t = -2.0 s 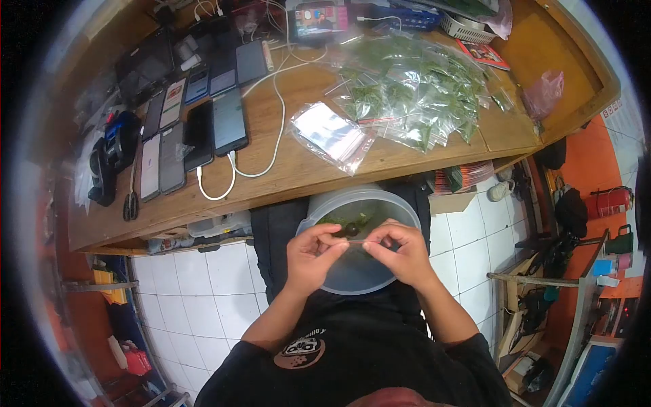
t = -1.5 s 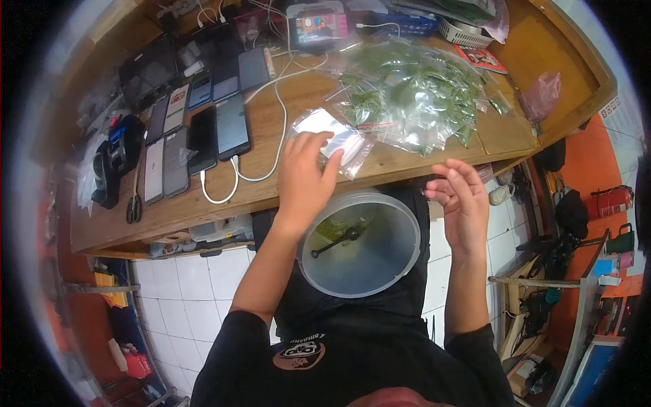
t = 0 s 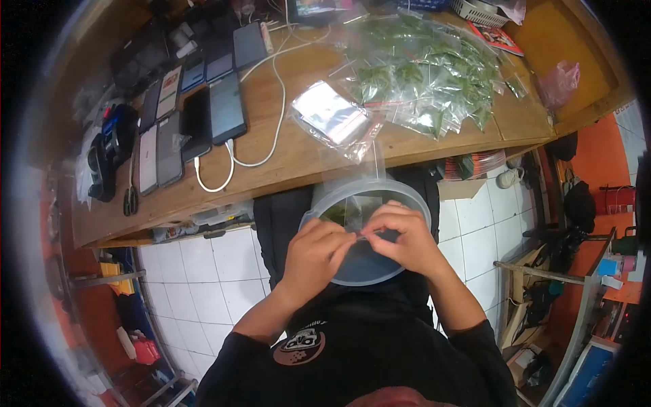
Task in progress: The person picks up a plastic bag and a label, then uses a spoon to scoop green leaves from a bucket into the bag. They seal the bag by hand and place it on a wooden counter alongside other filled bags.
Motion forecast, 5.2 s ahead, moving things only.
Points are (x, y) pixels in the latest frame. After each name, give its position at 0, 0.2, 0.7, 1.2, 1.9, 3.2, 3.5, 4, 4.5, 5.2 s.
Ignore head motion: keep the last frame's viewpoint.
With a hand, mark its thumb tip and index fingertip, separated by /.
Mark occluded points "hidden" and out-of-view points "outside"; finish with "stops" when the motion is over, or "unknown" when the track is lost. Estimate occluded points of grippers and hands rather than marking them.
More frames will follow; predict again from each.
small clear zip bag: (360, 217) (356, 221) (363, 238) (368, 238) (380, 269) (289, 251) (293, 250) (294, 246) (288, 251) (310, 258)
black long-handled spoon: (333, 241) (333, 241) (333, 241) (333, 241) (333, 241) (355, 197) (352, 216) stops
left hand: (350, 243)/(354, 235) (348, 243)/(347, 236) (368, 260)/(364, 255) (374, 264)/(372, 263) (372, 278)/(381, 251) (301, 268)/(242, 232) (304, 265)/(250, 228) (309, 261)/(259, 224) (305, 262)/(262, 225) (324, 272)/(291, 235)
right hand: (373, 236)/(371, 229) (367, 240)/(366, 228) (376, 254)/(377, 252) (370, 243)/(384, 238) (371, 253)/(381, 247) (351, 210)/(351, 195) (355, 228)/(349, 219) (367, 221)/(360, 216) (376, 217)/(378, 219) (373, 228)/(367, 220)

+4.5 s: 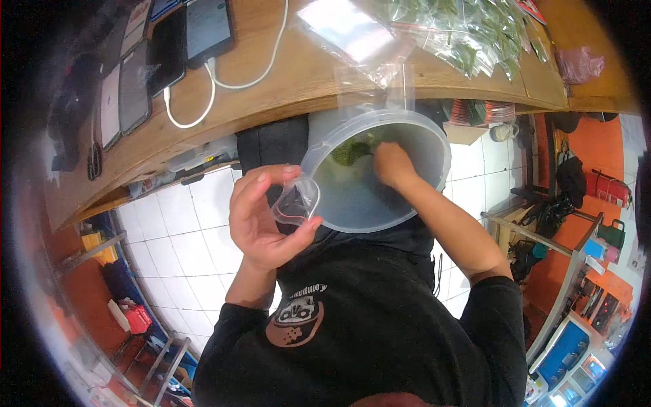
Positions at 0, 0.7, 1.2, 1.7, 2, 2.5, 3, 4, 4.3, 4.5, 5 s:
small clear zip bag: (297, 200) (328, 210) (379, 166) (383, 163) (386, 176) (404, 185) (398, 195) (388, 189) (388, 184) stops
black long-handled spoon: (365, 150) (377, 156) (434, 174) (439, 171) (428, 187) (403, 221) stops
left hand: (317, 214)/(261, 167) (341, 226)/(304, 180) (390, 173)/(375, 128) (386, 167)/(379, 131) (398, 184)/(383, 143) (383, 177)/(381, 158) (382, 184)/(381, 157) (382, 181)/(382, 155) (380, 180)/(378, 154) (377, 175)/(371, 147) (379, 176)/(371, 151)
right hand: (380, 154)/(381, 156) (385, 168)/(376, 158) (439, 188)/(429, 172) (430, 193)/(427, 172) (405, 190)/(411, 170) (425, 172)/(423, 170) (414, 179)/(414, 179) (394, 183)/(398, 178) (397, 179)/(401, 177) (396, 178)/(401, 175) (402, 176)/(406, 175)

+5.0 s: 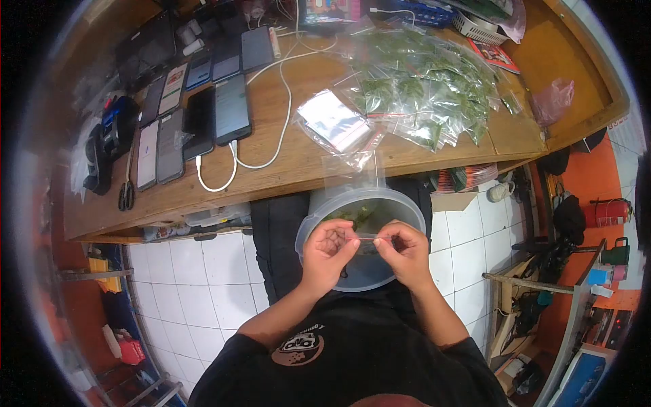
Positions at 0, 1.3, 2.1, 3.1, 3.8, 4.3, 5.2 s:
small clear zip bag: (367, 245) (383, 252) hidden hidden hidden hidden hidden
small clear zip bag: (353, 171) (353, 171) (369, 184) (374, 236) (368, 249) (376, 229) (381, 275)
left hand: (356, 240)/(350, 220) (329, 223)/(325, 203) (353, 195)/(350, 197) (361, 254)/(356, 250) (368, 258)/(367, 255) (373, 253)/(369, 248) (371, 286)/(378, 262)
right hand: (376, 240)/(380, 238) (403, 247)/(398, 247) (397, 216)/(397, 191) (391, 252)/(408, 239) (373, 262)/(381, 262) (377, 235)/(390, 245) (370, 265)/(381, 259)

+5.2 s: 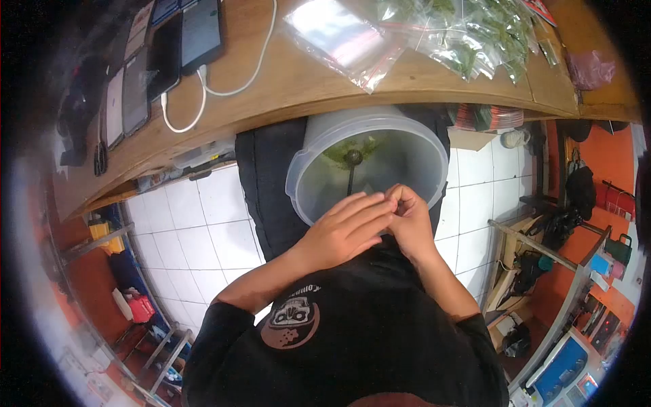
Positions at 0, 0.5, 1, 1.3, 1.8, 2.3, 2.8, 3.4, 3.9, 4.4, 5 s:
small clear zip bag: (390, 222) (320, 237) (311, 231) (314, 229) (309, 221) (306, 214) (303, 215) (303, 218) (347, 185) (365, 173) (379, 202)
black long-handled spoon: (352, 172) (352, 172) (373, 147) (339, 154) (356, 164) (364, 154) (369, 154) (354, 172) (412, 189) (432, 200) (392, 213)
left hand: (378, 239)/(389, 212) (333, 272)/(304, 223) (314, 273)/(264, 206) (316, 270)/(266, 205) (316, 259)/(269, 195) (316, 250)/(275, 190) (315, 248)/(275, 192) (321, 247)/(279, 192) (367, 196)/(347, 150) (378, 181)/(362, 137) (380, 209)/(369, 180)
right hand: (378, 211)/(392, 206) (356, 183)/(359, 168) (374, 160)/(371, 143) (347, 157)/(341, 149) (363, 166)/(358, 159) (379, 164)/(379, 162) (386, 156)/(387, 157) (355, 168)/(346, 157) (415, 197)/(404, 182) (422, 206)/(416, 183) (400, 200)/(404, 193)

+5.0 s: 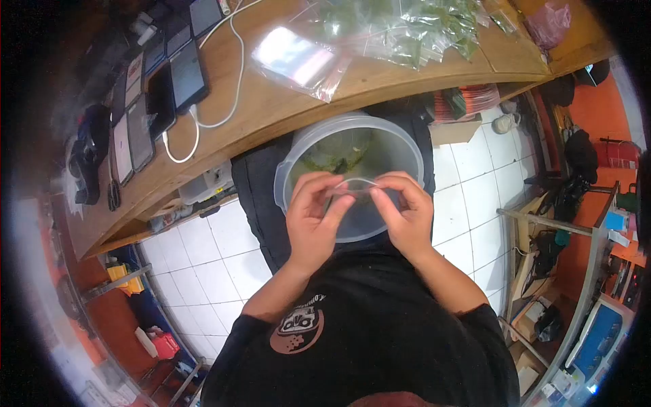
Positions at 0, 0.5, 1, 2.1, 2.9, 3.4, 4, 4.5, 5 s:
small clear zip bag: (355, 195) (362, 210) (356, 212) hidden hidden hidden hidden hidden hidden
small clear zip bag: hidden hidden hidden hidden hidden (269, 38) (314, 143) (342, 218) (336, 199)
left hand: (356, 201)/(341, 176) (339, 199)/(336, 182) (344, 203)/(340, 180) (301, 57)/(293, 56) (292, 51)/(282, 51) (260, 30)/(256, 32) (322, 171)/(312, 168) (336, 217)/(338, 210) (343, 212)/(338, 207)
right hand: (375, 190)/(377, 183) (380, 193)/(380, 190) (371, 200)/(371, 197) (441, 109)/(434, 100) (419, 122)/(412, 115) (417, 129)/(408, 119) (338, 182)/(335, 161) (355, 214)/(353, 205) (343, 212)/(344, 198)

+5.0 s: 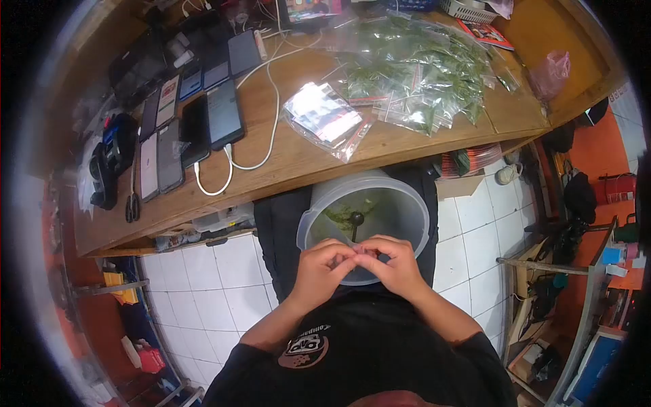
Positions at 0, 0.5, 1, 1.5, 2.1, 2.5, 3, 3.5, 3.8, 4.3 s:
small clear zip bag: (352, 247) (359, 242) (371, 222) (375, 218) (366, 214) (373, 254) (314, 258) (294, 258) (299, 259) (293, 256)
black long-handled spoon: (355, 227) (355, 227) (355, 227) (355, 227) (355, 227) (355, 227) (355, 227) (356, 224) (363, 204) (346, 206)
left hand: (357, 258)/(353, 254) (353, 254)/(350, 248) (365, 249)/(360, 247) (378, 247)/(374, 246) (357, 225)/(348, 216) (369, 261)/(374, 242) (330, 273)/(304, 234) (306, 275)/(268, 234) (304, 278)/(270, 232) (299, 275)/(263, 231)
right hand: (357, 259)/(359, 246) (361, 253)/(369, 254) (368, 233)/(382, 247) (378, 212)/(395, 221) (371, 222)/(384, 229) (373, 243)/(387, 240) (348, 238)/(354, 224) (366, 238)/(365, 227) (355, 203)/(352, 192) (352, 211)/(343, 200)

